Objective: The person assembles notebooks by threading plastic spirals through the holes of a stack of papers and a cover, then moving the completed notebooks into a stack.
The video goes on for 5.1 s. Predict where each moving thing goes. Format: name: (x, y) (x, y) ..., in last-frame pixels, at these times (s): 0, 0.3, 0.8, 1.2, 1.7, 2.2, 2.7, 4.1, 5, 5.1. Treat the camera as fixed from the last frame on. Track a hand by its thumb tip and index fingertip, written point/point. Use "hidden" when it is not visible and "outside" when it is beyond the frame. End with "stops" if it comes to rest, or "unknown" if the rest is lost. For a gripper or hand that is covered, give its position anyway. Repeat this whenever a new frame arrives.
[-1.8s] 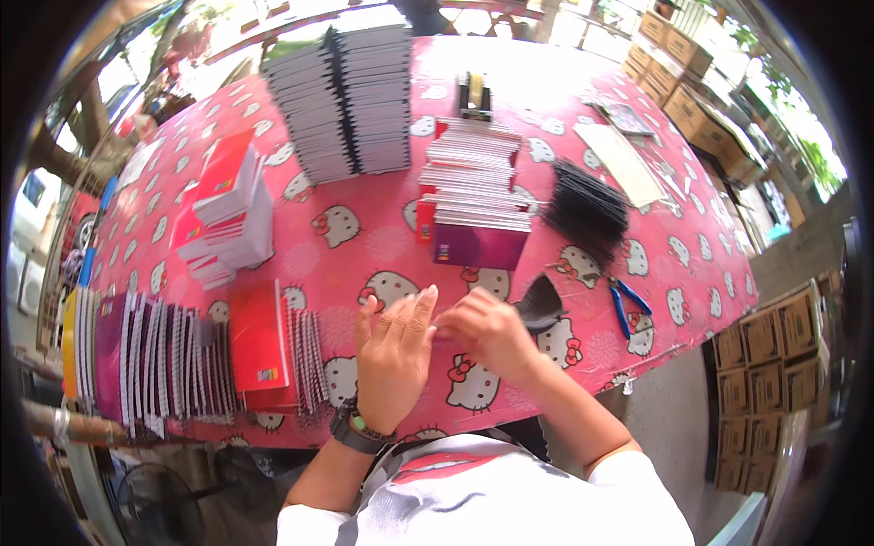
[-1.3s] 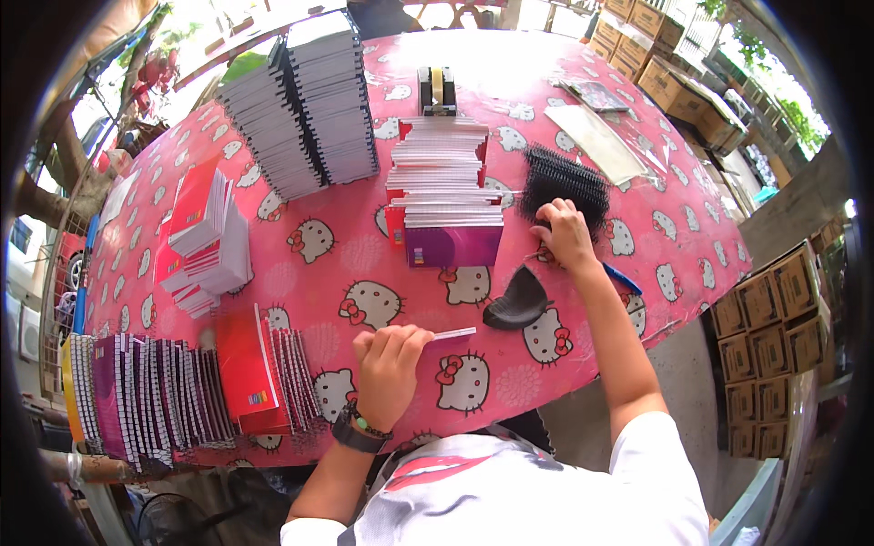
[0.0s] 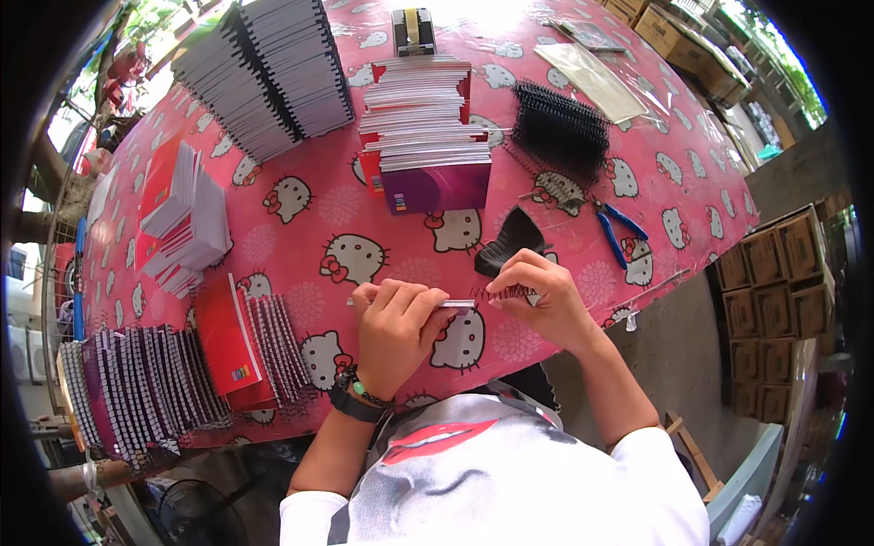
purple notebook: (414, 303) (413, 303) (411, 313) (409, 323) (411, 323) (418, 327) (415, 319) (413, 328) (403, 332) (398, 332)
black rubber pad: (511, 242) (511, 242) (511, 242) (512, 249) (483, 297) (474, 298) (475, 296) (454, 276) stops
black plastic spiral: (508, 292) (502, 299) (500, 313) (500, 324) (500, 336) (506, 336) (489, 333) (448, 314) (405, 320) (400, 321)
left hand: (448, 310)/(443, 299) (448, 311)/(442, 299) (472, 322)/(465, 300) (470, 335)/(465, 319) (442, 333)/(432, 321) (447, 334)/(432, 286) (422, 323)/(389, 295) (423, 322)/(412, 309) (405, 326)/(391, 316) (411, 323)/(392, 311)
right hand: (501, 305)/(495, 290) (494, 307)/(492, 298) (487, 317)/(496, 299) (506, 285)/(514, 235) (499, 326)/(482, 302) (483, 323)/(468, 299) (475, 317)/(459, 294) (421, 326)/(426, 293) (417, 329)/(413, 310) (424, 321)/(410, 307)

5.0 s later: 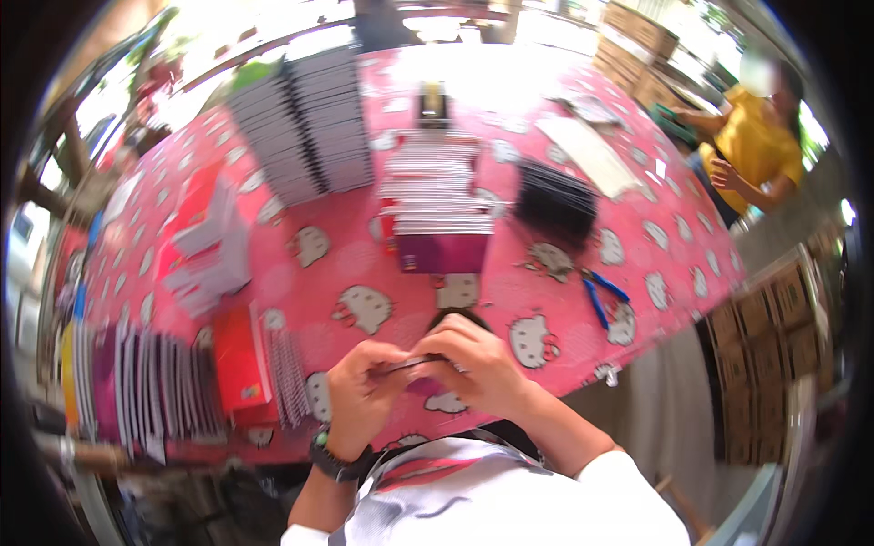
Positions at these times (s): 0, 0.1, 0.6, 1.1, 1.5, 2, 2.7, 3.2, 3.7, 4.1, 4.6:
purple notebook: (411, 370) (409, 369) (153, 395) (64, 357) (103, 350) (102, 359) stops
purple notebook: (442, 254) (442, 254) (442, 254) (442, 254) (445, 252) (410, 308) (419, 375) (424, 372) stops
black plastic spiral: (412, 362) (407, 362) (183, 371) (81, 364) hidden hidden hidden hidden hidden hidden hidden
black plastic spiral: hidden hidden hidden hidden hidden hidden (535, 263) (511, 369) (504, 368) (497, 366) (494, 366)
left hand: (410, 368)/(400, 358) (416, 365)/(401, 353) (113, 409)/(97, 385) (64, 396)/(67, 403) (106, 397)/(100, 374) (395, 370)/(391, 342) (428, 383)/(438, 369) (444, 380)/(439, 368) (447, 376)/(441, 363) (451, 375)/(439, 364) (456, 376)/(442, 360)
right hand: (422, 370)/(421, 353) (428, 364)/(418, 350) (445, 343)/(436, 315) (463, 347)/(453, 339) (478, 256)/(479, 239) (443, 314)/(443, 300) (518, 256)/(520, 234) (493, 378)/(492, 361) (494, 371)/(486, 361) (489, 375)/(479, 355) (492, 373)/(481, 348)

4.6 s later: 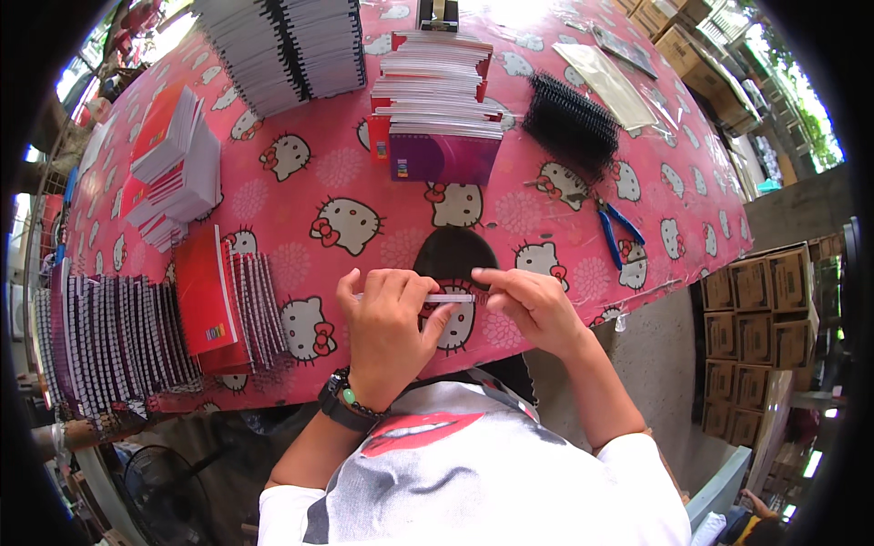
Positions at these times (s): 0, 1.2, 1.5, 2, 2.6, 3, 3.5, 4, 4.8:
purple notebook: (414, 298) (405, 309) (412, 310) (408, 313) (446, 355) (424, 311) (403, 301) (396, 290) (423, 280)
black rubber pad: (455, 255) (510, 268) (512, 273) (476, 298) (460, 323) (481, 258) (474, 273) (445, 286) (425, 242)
black plastic spiral: (494, 296) (498, 344) (488, 337) (488, 337) (434, 372) (484, 322) (481, 315) (409, 294) (422, 275)
left hand: (449, 305)/(433, 287) (469, 340)/(463, 317) (443, 331)/(434, 305) (433, 325)/(424, 313) (440, 339)/(430, 282) (404, 312)/(413, 286) (391, 311)/(376, 291) (373, 295)/(361, 273) (387, 285)/(384, 265)
right hand: (491, 304)/(480, 274) (523, 309)/(508, 250) (515, 323)/(492, 269) (487, 346)/(454, 302) (466, 343)/(445, 299) (490, 295)/(464, 258) (486, 310)/(448, 284) (459, 307)/(418, 282) (412, 295)/(402, 243)

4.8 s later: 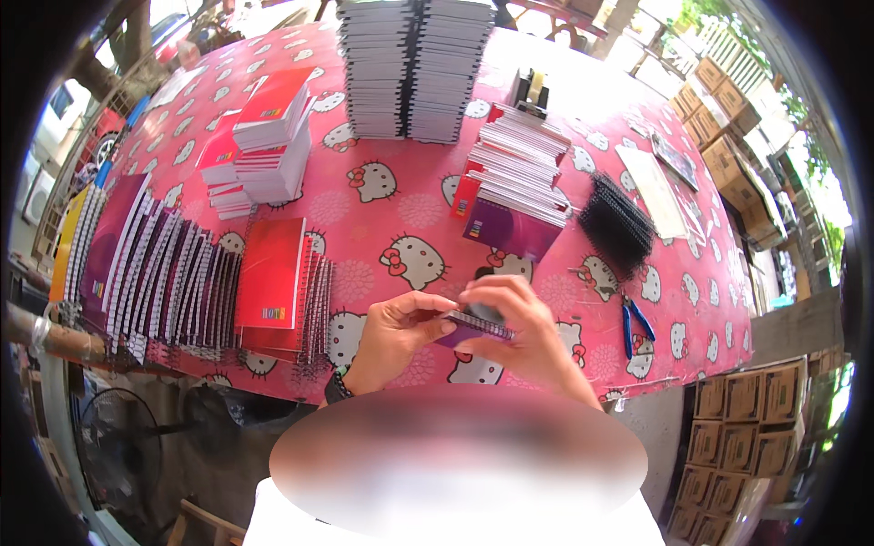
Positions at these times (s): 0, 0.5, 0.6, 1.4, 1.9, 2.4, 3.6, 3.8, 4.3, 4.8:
purple notebook: (472, 329) (462, 331) (463, 341) (78, 257) (109, 226) stops
purple notebook: (511, 231) (511, 231) (511, 231) (499, 229) (505, 227) (439, 334) (454, 331) (449, 331) (452, 338) (444, 335)
black plastic spiral: (481, 324) (488, 334) (455, 332) (108, 275) hidden hidden hidden hidden hidden hidden
black plastic spiral: hidden hidden hidden hidden hidden hidden (621, 222) (592, 260) (528, 336) (524, 347)
left hand: (447, 324)/(450, 306) (461, 334)/(460, 321) (460, 335)/(459, 322) (45, 225)/(55, 198) (279, 366)/(228, 328) (427, 335)/(421, 317) (468, 341)/(475, 328) (464, 338)/(470, 326) (465, 343)/(474, 331) (481, 353)/(484, 330)
right hand: (468, 337)/(474, 292) (453, 340)/(475, 320) (456, 338)/(477, 322) (509, 228)/(517, 202) (522, 256)/(526, 249) (478, 330)/(480, 321) (613, 229)/(616, 218) (580, 272)/(570, 248) (527, 346)/(525, 330) (519, 354)/(516, 329)

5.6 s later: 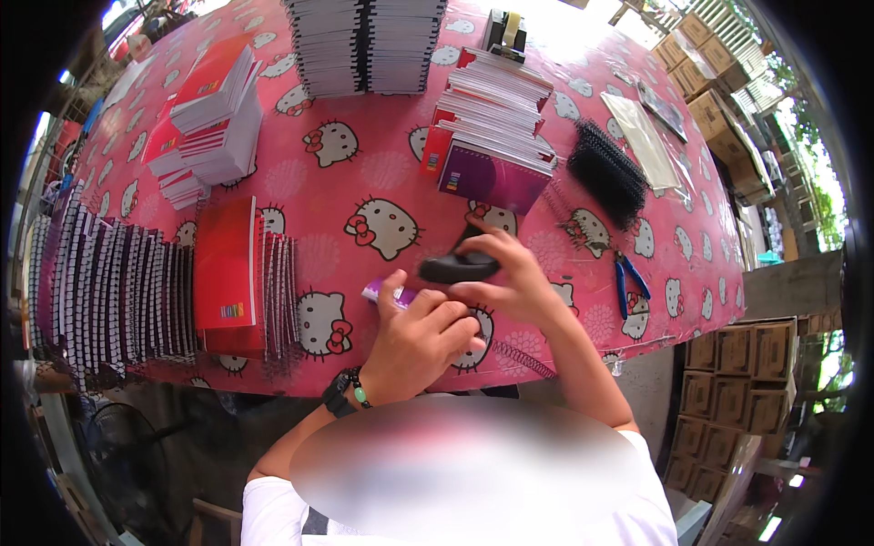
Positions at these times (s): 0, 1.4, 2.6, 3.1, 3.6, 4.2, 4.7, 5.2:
purple notebook: (412, 307) (438, 308) (447, 307) (238, 221) (52, 277) (43, 282) stops
purple notebook: (493, 180) (493, 180) (493, 180) (493, 180) (487, 180) (425, 307) (435, 317) (422, 308)
black rubber pad: (460, 259) (489, 301) (474, 249) stops
black plastic spiral: (519, 358) (489, 337) (436, 301) (231, 169) hidden hidden hidden hidden
left hand: (474, 345)/(468, 327) (440, 318)/(408, 288) (445, 306)/(434, 292) (166, 277)/(125, 250) unknown
right hand: (463, 291)/(469, 254) (502, 316)/(473, 292) (445, 308)/(455, 290) (486, 286)/(510, 195) (519, 186)/(526, 158) (466, 315)/(472, 308) (479, 275)/(481, 272) (581, 205)/(584, 174)

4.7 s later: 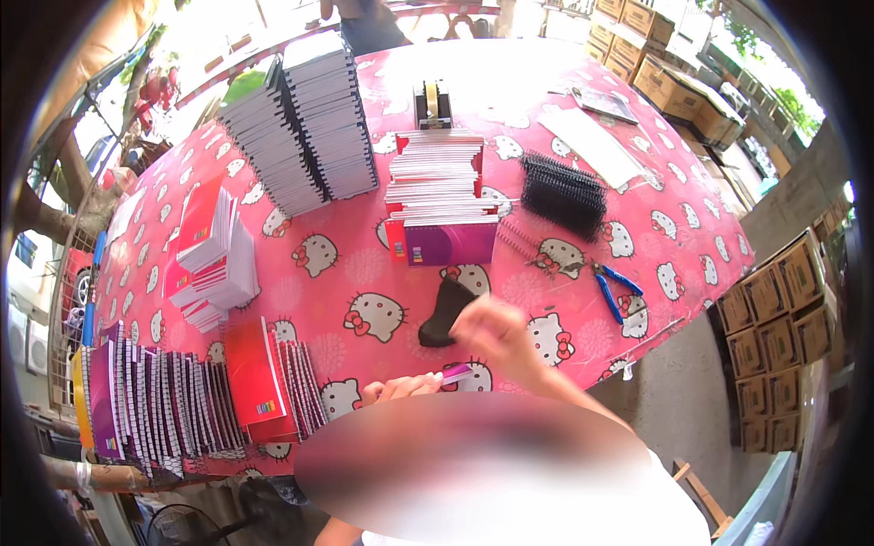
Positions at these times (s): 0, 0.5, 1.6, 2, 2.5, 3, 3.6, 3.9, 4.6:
purple notebook: (434, 379) (419, 374) (424, 378) (423, 379) (387, 381) hidden hidden hidden (434, 387)
black rubber pad: (447, 313) (447, 313) (447, 313) (447, 313) (447, 313) (456, 283) hidden hidden (500, 309)
black plastic spiral: hidden (529, 240) (497, 359) (493, 366) hidden hidden hidden hidden (491, 390)
left hand: (428, 392)/(439, 379) (429, 381)/(436, 366) (438, 381)/(437, 371) (438, 381)/(437, 371) (474, 403)/(465, 384) (474, 404)/(469, 385) (458, 388)/(448, 375) (457, 384)/(434, 331) (442, 391)/(408, 330)
right hand: (459, 333)/(460, 330) (533, 239)/(526, 209) (497, 369)/(485, 359) (498, 378)/(478, 365) (484, 349)/(468, 323) (451, 346)/(449, 303) (502, 389)/(479, 372) (478, 364)/(477, 343) (531, 303)/(496, 297)

